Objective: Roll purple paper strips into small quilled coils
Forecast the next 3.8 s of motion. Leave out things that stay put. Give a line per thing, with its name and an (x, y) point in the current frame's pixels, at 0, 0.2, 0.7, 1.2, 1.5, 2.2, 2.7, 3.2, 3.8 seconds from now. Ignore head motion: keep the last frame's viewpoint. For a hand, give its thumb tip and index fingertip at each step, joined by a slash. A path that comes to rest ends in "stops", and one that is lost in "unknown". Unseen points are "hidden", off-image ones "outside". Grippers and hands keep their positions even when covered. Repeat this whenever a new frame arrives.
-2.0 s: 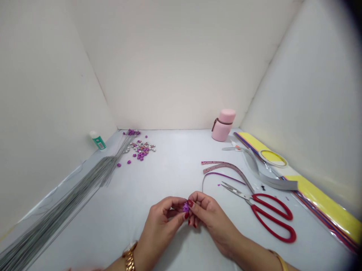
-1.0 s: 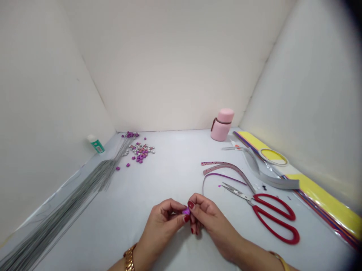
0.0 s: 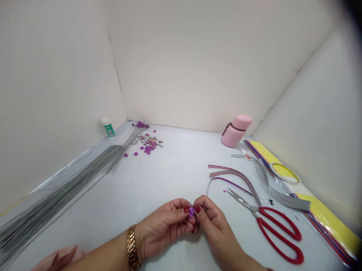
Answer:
purple folded paper star: (192, 212) (190, 211) (188, 207) (189, 209) (189, 208) (189, 209) (188, 204) (190, 208) (191, 209)
left hand: (191, 209)/(191, 210) (190, 208)/(191, 209) (195, 208)/(194, 210) (192, 210)/(198, 208) (193, 208)/(199, 206) (193, 210)/(195, 213) (190, 204)/(192, 202) (189, 209)/(191, 210) (191, 203)/(191, 207)

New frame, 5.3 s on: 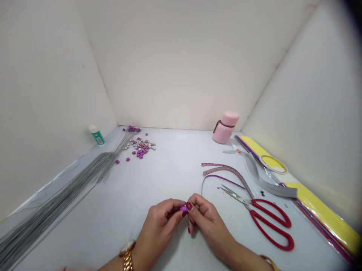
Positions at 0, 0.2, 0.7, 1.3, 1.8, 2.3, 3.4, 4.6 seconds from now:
purple folded paper star: (184, 209) (185, 206) (185, 207) (180, 202) (179, 207) (177, 203) (179, 201) (179, 206)
red-handled scissors: (260, 212) (260, 212) (260, 212) (260, 212) (247, 219) (232, 197) (201, 225) (227, 198)
left hand: (185, 211)/(190, 211) (186, 206)/(187, 208) (187, 208)/(187, 211) (180, 202)/(181, 204) (181, 207)/(179, 208) (179, 202)/(176, 203) (180, 203)/(180, 205) (180, 205)/(179, 206)
right hand: (188, 202)/(190, 214) (190, 198)/(191, 210) (188, 207)/(188, 216) (275, 222)/(259, 204) (273, 240)/(241, 208) (225, 203)/(220, 190) (197, 229)/(192, 220) (197, 209)/(195, 219)

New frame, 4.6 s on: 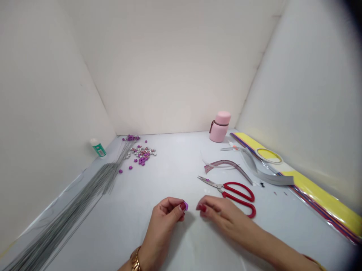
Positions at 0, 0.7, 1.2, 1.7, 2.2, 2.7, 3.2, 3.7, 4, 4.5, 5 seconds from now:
purple folded paper star: (186, 206) (187, 206) (186, 205) (187, 206) (182, 202) (177, 198) (175, 196) (177, 198) (180, 200) stops
red-handled scissors: (230, 193) (230, 193) (230, 193) (230, 193) (221, 188) (220, 190) (208, 207) (204, 212) (202, 213) stops
left hand: (186, 205)/(185, 206) (186, 210)/(189, 207) (185, 210)/(188, 211) (186, 211)/(188, 207) (184, 202)/(183, 202) (177, 199)/(175, 196) (175, 197)/(174, 195) (179, 200)/(178, 198) (181, 204)/(180, 200) (181, 203)/(180, 200) (182, 204)/(182, 206)
right hand: (202, 206)/(202, 217) (189, 203)/(193, 220) (190, 205)/(190, 221) (191, 204)/(192, 220) (216, 195)/(210, 189) (224, 193)/(217, 186) (213, 217)/(193, 195) (202, 218)/(197, 210) (200, 219)/(192, 208) (198, 219)/(190, 205) (198, 219)/(190, 206)

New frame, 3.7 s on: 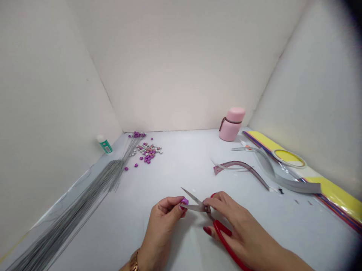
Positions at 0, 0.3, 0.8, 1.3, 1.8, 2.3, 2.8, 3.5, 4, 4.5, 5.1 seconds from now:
purple folded paper star: (184, 202) (187, 203) (188, 204) (187, 205) (187, 205) (200, 217) stops
red-handled scissors: (215, 221) (213, 221) (211, 221) (210, 221) (234, 196) stops
left hand: (186, 204)/(185, 201) (188, 208)/(188, 203) (188, 207)/(188, 204) (190, 209)/(190, 211) (189, 205)/(188, 205) (199, 215)/(203, 215) (198, 224)/(205, 220) (196, 224)/(201, 226) (196, 218)/(201, 213) (195, 222)/(204, 218) (195, 224)/(202, 218)
right hand: (212, 226)/(206, 217) (210, 227)/(201, 214) (207, 226)/(199, 210) (207, 225)/(198, 211) (236, 196)/(226, 187) (202, 213)/(206, 232) (206, 221)/(197, 222) (205, 225)/(193, 217) (203, 216)/(195, 219) (202, 213)/(198, 218) (202, 219)/(193, 216)

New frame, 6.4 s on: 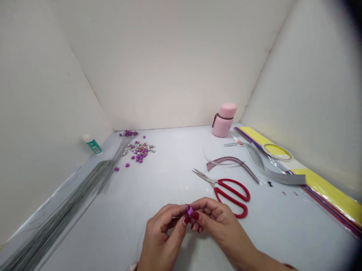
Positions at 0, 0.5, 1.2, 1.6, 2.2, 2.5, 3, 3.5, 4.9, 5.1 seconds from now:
left hand: (186, 219)/(194, 213) (186, 224)/(193, 223) (185, 220)/(192, 213) (184, 221)/(192, 217) (184, 218)/(190, 219) (184, 220)/(193, 216) (184, 219)/(192, 213) (185, 220)/(193, 218) (184, 217)/(190, 219) (184, 216)/(190, 201)
right hand: (192, 213)/(189, 212) (197, 221)/(188, 220) (193, 211)/(187, 211) (193, 215)/(187, 215) (195, 217)/(187, 212) (194, 213)/(188, 218) (193, 216)/(186, 211) (199, 220)/(185, 216) (193, 218)/(188, 220) (193, 204)/(192, 213)

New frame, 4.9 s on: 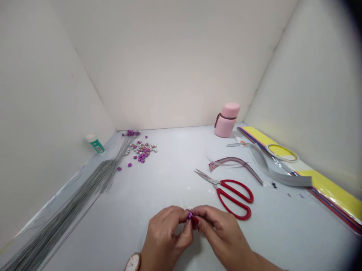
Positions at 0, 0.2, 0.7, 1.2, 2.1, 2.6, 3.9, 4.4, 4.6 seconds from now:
purple folded paper star: (190, 215) (192, 207) (190, 210) (157, 153) stops
purple paper strip with white back: (222, 165) (222, 165) (222, 165) (222, 165) (187, 153) (173, 192) (178, 188) (185, 188) (181, 193)
left hand: (186, 218)/(192, 221) (185, 217)/(192, 203) (188, 216)/(193, 210) (170, 190)/(164, 183) (180, 208)/(186, 205) (163, 202)/(165, 188) (168, 197)/(172, 216) (180, 207)/(183, 222) (175, 205)/(178, 217)
right hand: (195, 220)/(190, 222) (196, 206)/(194, 215) (192, 213)/(191, 211) (196, 208)/(194, 205) (183, 156)/(183, 151) (179, 194)/(178, 198) (200, 184)/(185, 188) (187, 197)/(184, 202) (188, 191)/(186, 199)

